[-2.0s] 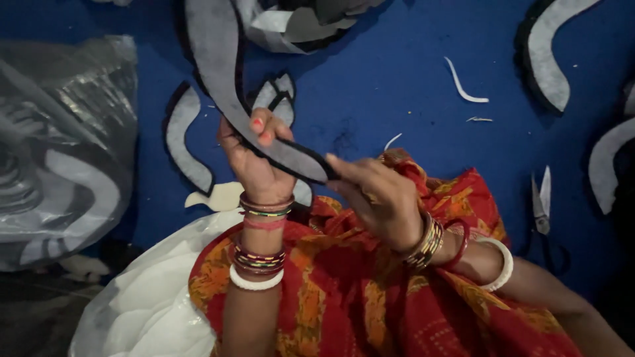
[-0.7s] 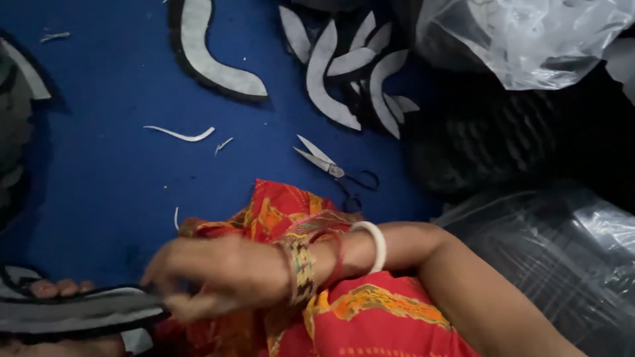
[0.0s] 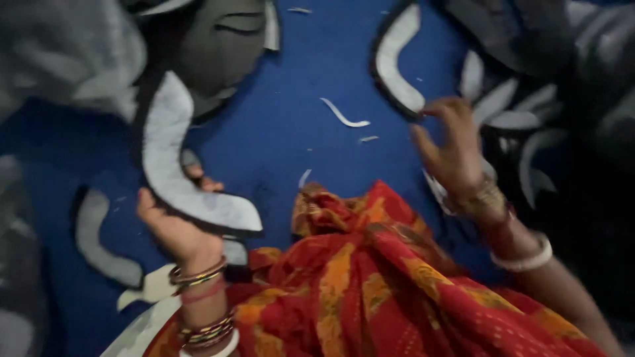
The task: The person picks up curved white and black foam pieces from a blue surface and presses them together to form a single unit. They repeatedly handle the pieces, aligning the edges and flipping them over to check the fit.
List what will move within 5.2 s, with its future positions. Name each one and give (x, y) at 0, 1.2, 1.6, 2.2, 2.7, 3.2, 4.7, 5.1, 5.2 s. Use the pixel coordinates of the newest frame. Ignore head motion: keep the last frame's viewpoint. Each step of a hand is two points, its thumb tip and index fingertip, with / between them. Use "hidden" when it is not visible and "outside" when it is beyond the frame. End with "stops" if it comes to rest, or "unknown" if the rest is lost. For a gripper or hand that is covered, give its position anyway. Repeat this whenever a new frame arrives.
curved white and black foam piece: (167, 174) (167, 177) (180, 179) (193, 181) (226, 182) (227, 190) hidden hidden hidden
curved white and black foam piece: (388, 60) (321, 138) (313, 149) (327, 130) (255, 156) (262, 156) (164, 188) (183, 194) (185, 193)
left hand: (140, 186)/(179, 165) (135, 193)/(185, 174) (149, 189)/(196, 166) (166, 192)/(205, 164) (207, 187)/(234, 158) (204, 189)/(242, 159) (140, 191)/(165, 174) (148, 190)/(174, 168) (150, 188)/(176, 168)
right hand: (415, 130)/(423, 114) (297, 164)/(300, 143) (319, 166)/(313, 131) (326, 149)/(329, 133) (257, 174)/(257, 164) (255, 173)/(257, 162) (258, 232)/(257, 209) (264, 216)/(254, 198) (265, 215)/(252, 201)

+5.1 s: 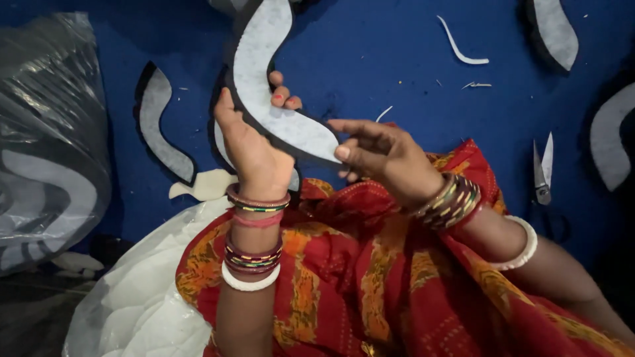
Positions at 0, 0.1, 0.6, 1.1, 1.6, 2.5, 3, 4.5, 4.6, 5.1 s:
curved white and black foam piece: hidden hidden hidden hidden (404, 109) (410, 145) (403, 135) hidden hidden hidden
curved white and black foam piece: (256, 99) (257, 99) (258, 94) (255, 84) (409, 110) hidden hidden (338, 117) (338, 115) (336, 102)
left hand: (225, 87)/(257, 66) (226, 84)/(258, 67) (225, 86)/(261, 60) (223, 90)/(266, 70) (333, 171)/(367, 121) (378, 194)/(408, 145) (370, 174)/(399, 125) (312, 108)/(362, 111) (311, 106)/(359, 108) (308, 102)/(349, 104)
right hand: (344, 152)/(334, 127) (344, 151)/(330, 129) (342, 153)/(335, 114) (348, 143)/(338, 103) (455, 58)/(435, 24) (509, 72)/(454, 37) (498, 47)/(455, 32) (471, 41)/(455, 13) (466, 36)/(447, 15) (455, 9)/outside

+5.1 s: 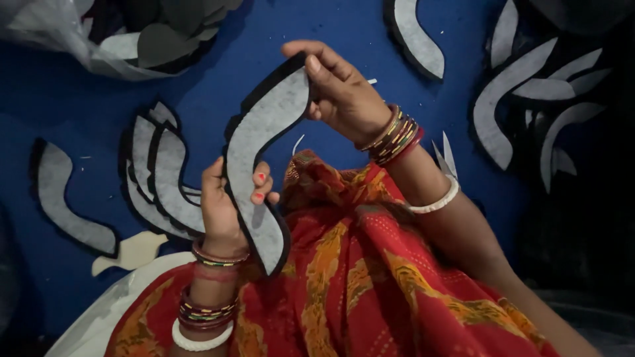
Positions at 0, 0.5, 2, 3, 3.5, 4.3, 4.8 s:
curved white and black foam piece: hidden hidden hidden hidden hidden (286, 179) (277, 159)
curved white and black foam piece: (243, 154) (246, 153) (277, 155) (170, 146) (173, 148) (167, 133) (146, 185)
left hand: (221, 159)/(259, 152) (217, 156)/(257, 147) (232, 152)/(276, 136) (143, 152)/(169, 133) (140, 154)/(172, 124) (243, 163)/(249, 145) (251, 153)/(277, 143)
right hand: (315, 61)/(288, 55) (299, 65)/(295, 56) (293, 92)/(284, 70) (258, 214)/(252, 186) (257, 212)/(253, 162) (230, 222)/(225, 161) (155, 8)/outside

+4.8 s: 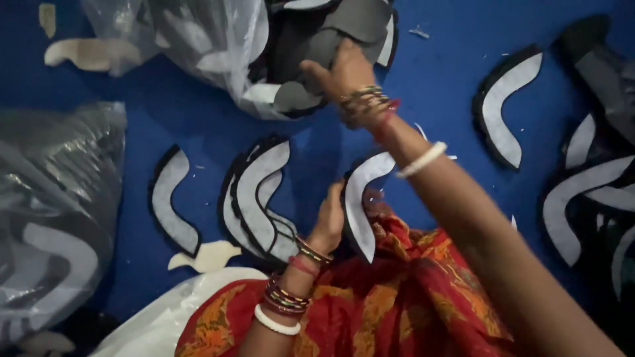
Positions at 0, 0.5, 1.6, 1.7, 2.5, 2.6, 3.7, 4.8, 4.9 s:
curved white and black foam piece: (355, 193) (343, 190) hidden hidden hidden hidden (397, 172) (378, 156) hidden
curved scalloped white and black foam piece: (342, 35) (390, 72) (353, 165) (353, 166) (351, 168) (348, 166) (401, 173) (382, 156) (341, 168)
left hand: (336, 182)/(358, 180) (328, 172)/(362, 183) (327, 161)/(367, 163) (327, 161)/(367, 162) (327, 164)/(368, 165) (326, 164)/(367, 166) (377, 208)/(392, 178) (387, 211)/(386, 168) (338, 177)/(344, 148)
right hand: (307, 65)/(338, 47) (404, 70)/(413, 43) (401, 136)/(406, 136) (401, 136)/(405, 138) (396, 139)/(404, 140) (395, 139)/(405, 132) (431, 126)/(403, 117) (422, 133)/(388, 114) (396, 149)/(371, 135)

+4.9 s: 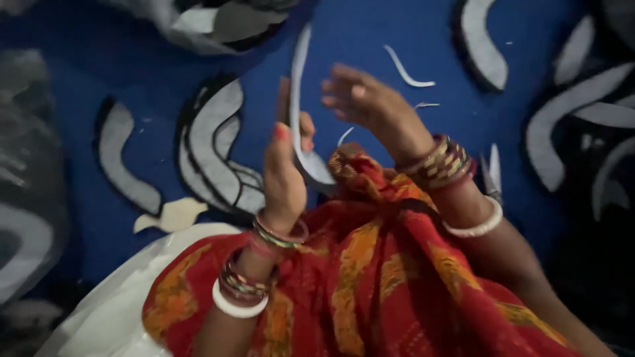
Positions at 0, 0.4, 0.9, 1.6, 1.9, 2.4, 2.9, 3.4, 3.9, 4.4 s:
curved white and black foam piece: hidden hidden hidden hidden hidden hidden hidden hidden (375, 121) (376, 140)
curved scalloped white and black foam piece: (297, 119) (221, 123) (218, 114) (211, 106) (218, 101) (233, 110) (235, 110) (240, 103) (379, 122) (379, 140)
left hand: (293, 132)/(298, 90) (189, 113)/(221, 93) (191, 109)/(224, 94) (191, 107)/(218, 100) (196, 108)/(220, 94) (203, 118)/(242, 87) (209, 118)/(243, 85) (205, 123)/(251, 99) (345, 173)/(365, 130) (351, 191)/(372, 149)
right hand: (364, 86)/(332, 68) (312, 151)/(294, 138) (310, 161)/(305, 137) (313, 178)/(306, 151) (315, 173)/(305, 132) (316, 171)/(305, 129) (315, 177)/(304, 138) (320, 150)/(310, 109) (409, 75)/(369, 47) (416, 89)/(376, 51)

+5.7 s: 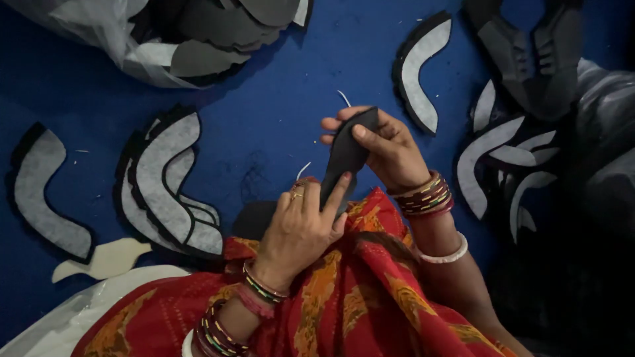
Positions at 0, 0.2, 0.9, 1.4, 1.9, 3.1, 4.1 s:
curved scalloped white and black foam piece: (337, 178) (335, 180) (336, 179) (336, 178) (285, 158) (181, 120) (233, 122)
left hand: (343, 211)/(345, 171) (342, 209)/(343, 170) (339, 209)/(345, 170) (339, 210)/(348, 170) (277, 172)/(300, 137) (222, 144)/(223, 131) (202, 136)/(240, 113)
right hand: (357, 129)/(342, 114) (356, 126)/(340, 114) (360, 118)/(341, 112) (363, 111)/(340, 110) (377, 96)/(337, 91) (295, 194)/(295, 182) (308, 173)/(298, 169)

